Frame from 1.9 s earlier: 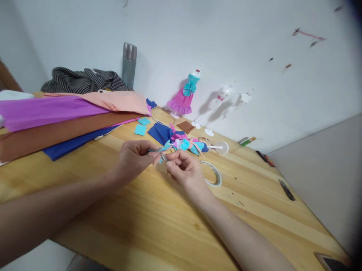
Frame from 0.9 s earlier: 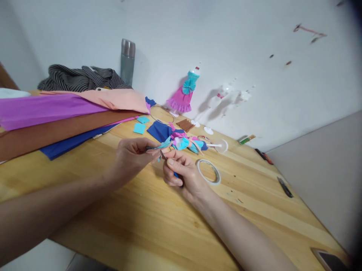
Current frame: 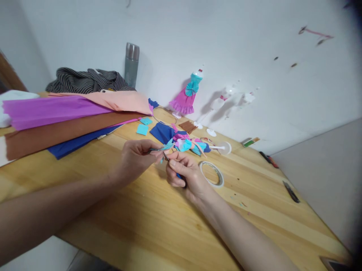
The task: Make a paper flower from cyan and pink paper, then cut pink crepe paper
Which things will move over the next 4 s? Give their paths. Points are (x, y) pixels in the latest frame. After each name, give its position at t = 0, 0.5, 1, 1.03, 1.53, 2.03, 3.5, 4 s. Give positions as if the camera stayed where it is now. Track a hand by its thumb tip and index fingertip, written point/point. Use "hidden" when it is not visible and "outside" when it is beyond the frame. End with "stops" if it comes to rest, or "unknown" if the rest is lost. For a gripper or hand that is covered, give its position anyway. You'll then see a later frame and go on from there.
pink and cyan paper flower: (163, 151) (163, 154) (162, 152) (162, 152) (161, 149) (168, 162) (168, 156) (166, 169)
blue thread snips: (175, 171) (176, 165) (176, 170) (175, 169) (178, 161) (183, 157) hidden (184, 163)
left hand: (163, 154)/(165, 155) (162, 155)/(161, 160) (164, 153)/(162, 157) (164, 153)/(162, 158) (165, 148)/(159, 157) (168, 158)/(162, 165) (161, 159)/(162, 157) (165, 171)/(165, 171)
right hand: (169, 160)/(168, 160) (170, 163)/(167, 162) (167, 160)/(168, 160) (166, 160)/(168, 160) (174, 163)/(171, 159) (172, 158)/(174, 136) unknown

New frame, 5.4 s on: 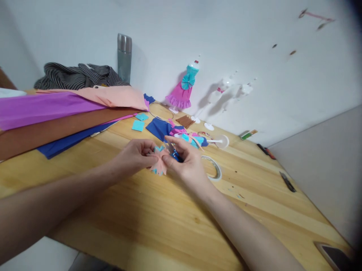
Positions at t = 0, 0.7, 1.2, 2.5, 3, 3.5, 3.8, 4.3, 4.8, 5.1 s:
pink and cyan paper flower: (159, 160) (159, 156) (152, 174) stops
blue thread snips: (175, 154) (174, 152) (180, 163) (183, 156) (182, 155) (172, 158) (171, 158) (170, 156) (169, 161) (171, 158)
left hand: (161, 161)/(158, 160) (160, 159)/(156, 163) (150, 172)/(153, 178) (166, 162)/(158, 175) (168, 168)/(161, 180) (153, 150)/(157, 152) (153, 151)/(157, 152) (154, 155)/(157, 160) (153, 155)/(158, 159) (154, 158)/(159, 163)
right hand: (161, 156)/(163, 138) (162, 154)/(162, 144) (170, 167)/(159, 148) (178, 159)/(173, 150) (165, 164)/(166, 160) (156, 165)/(160, 167) (156, 165)/(159, 167) stops

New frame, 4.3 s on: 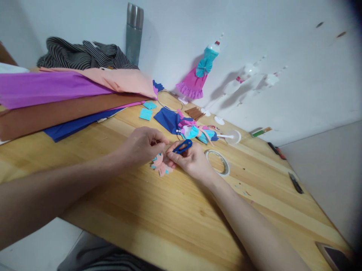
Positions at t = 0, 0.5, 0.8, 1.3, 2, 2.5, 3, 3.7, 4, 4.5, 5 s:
pink and cyan paper flower: (162, 164) (162, 164) (162, 164) (162, 164) (162, 164) (171, 144) (169, 142) stops
blue thread snips: (180, 148) (179, 152) (182, 150) (180, 154) (182, 151) (201, 141) (204, 149) (193, 176) (194, 174) (204, 149) (203, 144)
left hand: (163, 145)/(166, 151) (162, 145)/(166, 150) (163, 148)/(167, 154) (162, 148)/(167, 154) (161, 146)/(166, 151) (168, 126)/(163, 143) (172, 142)/(165, 152) (170, 143)/(161, 154) (170, 145)/(163, 154) (175, 144)/(170, 152) (174, 142)/(170, 149)
right hand: (165, 156)/(167, 159) (165, 156)/(166, 161) (166, 155)/(167, 161) (165, 155)/(166, 160) (166, 156)/(167, 162) (184, 138)/(184, 142) (185, 142)/(183, 143) (177, 161)/(165, 160) (178, 159)/(168, 157) (185, 142)/(184, 141) (187, 138)/(186, 137)

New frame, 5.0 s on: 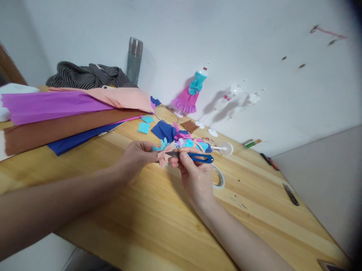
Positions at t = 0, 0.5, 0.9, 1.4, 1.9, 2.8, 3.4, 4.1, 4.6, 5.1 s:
pink and cyan paper flower: (165, 154) (162, 149) (161, 152) (157, 148) (157, 153) (161, 153) (166, 160) (163, 161) (166, 164) (165, 165)
blue thread snips: (195, 157) (202, 160) (183, 157) (163, 178) (161, 182) (188, 162) (188, 163) (185, 164) (189, 159) (182, 162)
left hand: (169, 155)/(166, 162) (165, 149)/(156, 154) (165, 151)/(154, 162) (162, 148)/(151, 155) (162, 154)/(148, 159) (164, 154)/(159, 159) (172, 159)/(167, 169) (170, 152)/(161, 169) (167, 140)/(164, 163) (169, 169)/(165, 171)
right hand: (180, 152)/(180, 151) (189, 157)/(186, 154) (174, 154)/(173, 163) (160, 179)/(156, 171) (161, 181)/(155, 175) (178, 156)/(174, 158) (170, 159)/(173, 167) (170, 160)/(169, 158) (169, 159)/(173, 163) (165, 164)/(168, 161)

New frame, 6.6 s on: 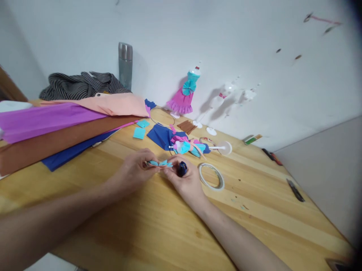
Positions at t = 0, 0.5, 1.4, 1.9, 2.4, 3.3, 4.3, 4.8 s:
pink and cyan paper flower: (160, 166) (162, 172) (152, 163) (152, 170) (154, 176) (150, 168) (147, 169) (147, 169)
blue thread snips: (182, 169) (187, 184) (168, 174) (165, 174) (167, 170) (167, 170) (167, 169) (171, 168)
cyan paper square: (139, 133) (139, 133) (139, 133) (139, 133) (139, 133) (139, 133) (143, 134) (169, 154)
left hand: (160, 166)/(157, 170) (154, 165)/(161, 162) (157, 159)/(149, 164) (147, 171)/(146, 171) (152, 174)/(152, 180) (144, 167)/(150, 161) (143, 139)/(142, 136) (176, 145)/(169, 145)
right hand: (164, 167)/(166, 170) (175, 176)/(169, 177) (164, 174)/(162, 168) (161, 178)/(162, 170) (163, 172)/(165, 171) (165, 167)/(165, 169) (164, 168)/(161, 168) (175, 156)/(174, 153)

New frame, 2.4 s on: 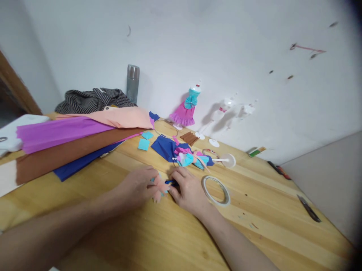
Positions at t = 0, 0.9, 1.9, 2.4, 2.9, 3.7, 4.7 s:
pink and cyan paper flower: (158, 188) (154, 180) (151, 181) stops
blue thread snips: (171, 183) (171, 183) (171, 182) (175, 181) (175, 181) (174, 179) (179, 174)
cyan paper square: (144, 145) (144, 145) (148, 145) (174, 166) (175, 168) (172, 157) (162, 142)
left hand: (156, 186)/(157, 193) (148, 179)/(154, 173) (148, 150)/(147, 148) (180, 158)/(173, 157) (174, 153)/(169, 155) (175, 156)/(163, 158) (164, 140)/(159, 144)
right hand: (167, 185)/(169, 183) (170, 179)/(169, 181) (168, 180)/(166, 180) (179, 169)/(178, 165) (178, 168)/(179, 171) (173, 179)/(170, 175) (183, 177)/(174, 171)

